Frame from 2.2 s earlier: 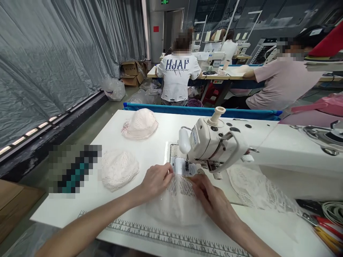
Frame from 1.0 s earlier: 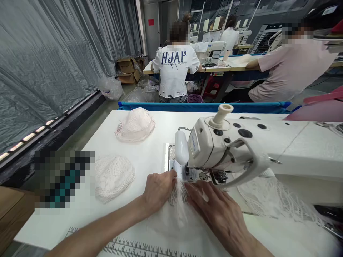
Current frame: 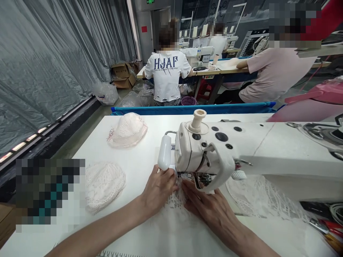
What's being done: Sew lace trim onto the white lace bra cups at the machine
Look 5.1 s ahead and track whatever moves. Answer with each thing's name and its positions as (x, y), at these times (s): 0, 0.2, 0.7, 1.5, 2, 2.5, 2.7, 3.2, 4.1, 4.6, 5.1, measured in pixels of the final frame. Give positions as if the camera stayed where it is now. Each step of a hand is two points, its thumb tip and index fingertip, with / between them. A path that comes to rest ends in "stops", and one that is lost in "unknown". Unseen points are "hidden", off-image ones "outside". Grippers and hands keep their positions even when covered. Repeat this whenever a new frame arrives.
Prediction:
white lace bra cup: (175, 211) (174, 208) (177, 212) (181, 200) (182, 195) (183, 194) (182, 192) (181, 192) (180, 190) (178, 182) (179, 181)
left hand: (177, 181)/(175, 186) (176, 179)/(175, 185) (173, 190)/(176, 197) (184, 206)/(181, 201) (178, 200)/(179, 202) (176, 201)/(181, 207) (176, 203)/(180, 210) (177, 208)/(180, 214) (180, 214)/(184, 214) (175, 183)/(178, 182) (176, 184)/(179, 182)
right hand: (190, 194)/(182, 186) (189, 193)/(183, 184) (191, 206)/(184, 203) (189, 222)/(185, 204) (187, 213)/(188, 210) (194, 215)/(188, 219) (193, 217)/(188, 221) (191, 221)/(187, 225) (186, 240)/(184, 225) (184, 196)/(184, 180) (186, 201)/(184, 184)

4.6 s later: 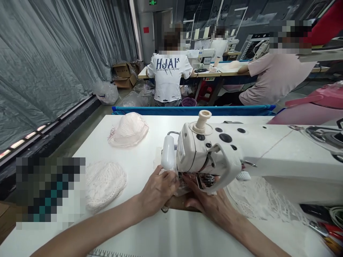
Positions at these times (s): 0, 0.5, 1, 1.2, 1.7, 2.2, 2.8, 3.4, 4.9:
white lace bra cup: (179, 182) (180, 182) (180, 180) (177, 176) (161, 178) (161, 233) outside outside outside
left hand: (176, 184)/(179, 183) (177, 184)/(180, 183) (181, 190)/(181, 188) (181, 189)/(180, 182) (179, 216)/(171, 206) (165, 200)/(163, 193) outside outside outside
right hand: (185, 197)/(185, 180) (188, 202)/(186, 185) (191, 203)/(188, 188) (193, 196)/(188, 187) (195, 197)/(188, 192) (170, 207)/(176, 192) outside outside unknown

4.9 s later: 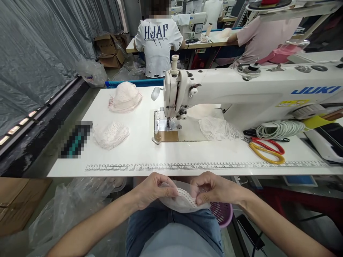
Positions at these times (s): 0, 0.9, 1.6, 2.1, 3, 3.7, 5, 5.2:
white lace bra cup: (182, 197) (176, 187) (158, 144) (158, 142) (162, 135) (157, 123) (164, 155) (163, 157)
left hand: (180, 192)/(178, 193) (177, 172)/(174, 174) (163, 126)/(168, 125) (166, 124)/(167, 126) (164, 118)/(165, 124) (170, 135)/(167, 137) (166, 142)/(165, 140) (167, 141)/(164, 139)
right hand: (199, 204)/(195, 203) (186, 177)/(180, 179) (174, 134)/(170, 139) (173, 133)/(169, 138) (176, 130)/(169, 129) (173, 131)/(170, 131) (170, 143)/(171, 135) (169, 143)/(173, 138)

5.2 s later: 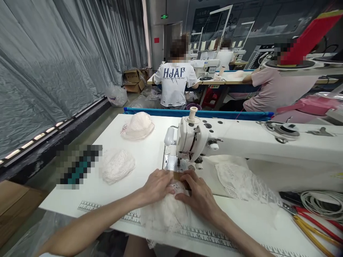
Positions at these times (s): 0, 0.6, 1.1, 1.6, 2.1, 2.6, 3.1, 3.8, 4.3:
white lace bra cup: (168, 211) (178, 255) outside outside outside outside outside outside outside
left hand: (175, 188)/(172, 184) outside/(183, 220) outside outside outside outside outside outside outside
right hand: (178, 191)/(182, 184) (188, 245)/(186, 225) outside outside outside outside outside outside outside

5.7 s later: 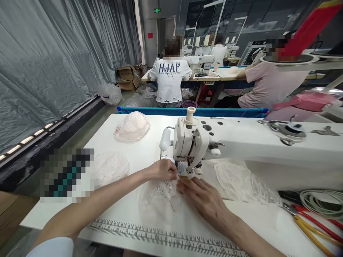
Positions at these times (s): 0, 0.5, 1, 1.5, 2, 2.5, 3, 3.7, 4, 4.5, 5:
white lace bra cup: (160, 201) (166, 183) (163, 177) (159, 163) (158, 162) (153, 162) (139, 188) outside outside outside outside
left hand: (177, 179)/(176, 181) (172, 167)/(173, 169) (169, 176)/(175, 170) (171, 173)/(174, 178) unknown
right hand: (190, 190)/(180, 187) (190, 184)/(178, 183) (179, 190)/(177, 178) (180, 190)/(178, 181) (179, 190)/(177, 177) (181, 187)/(177, 177) outside/(138, 213) outside outside outside outside

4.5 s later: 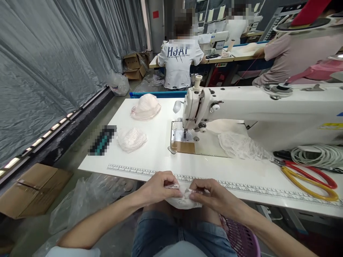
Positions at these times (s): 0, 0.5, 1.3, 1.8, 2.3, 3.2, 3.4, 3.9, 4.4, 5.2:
white lace bra cup: (183, 196) (180, 192) (173, 182) (166, 148) (174, 142) (166, 138) (165, 138) (165, 137) (166, 145) (164, 139)
left hand: (185, 195)/(179, 194) (177, 178)/(176, 184) (176, 165)/(174, 168) (181, 138)/(179, 138) (180, 129)/(180, 133) (179, 139)/(182, 141) (180, 138)/(185, 139) (182, 141)/(187, 141) (186, 150)/(188, 153) (181, 142)/(184, 138)
right hand: (188, 196)/(192, 201) (189, 189)/(193, 193) (183, 176)/(189, 186) (193, 144)/(186, 145) (193, 145)/(183, 144) (196, 144)/(187, 145) stops

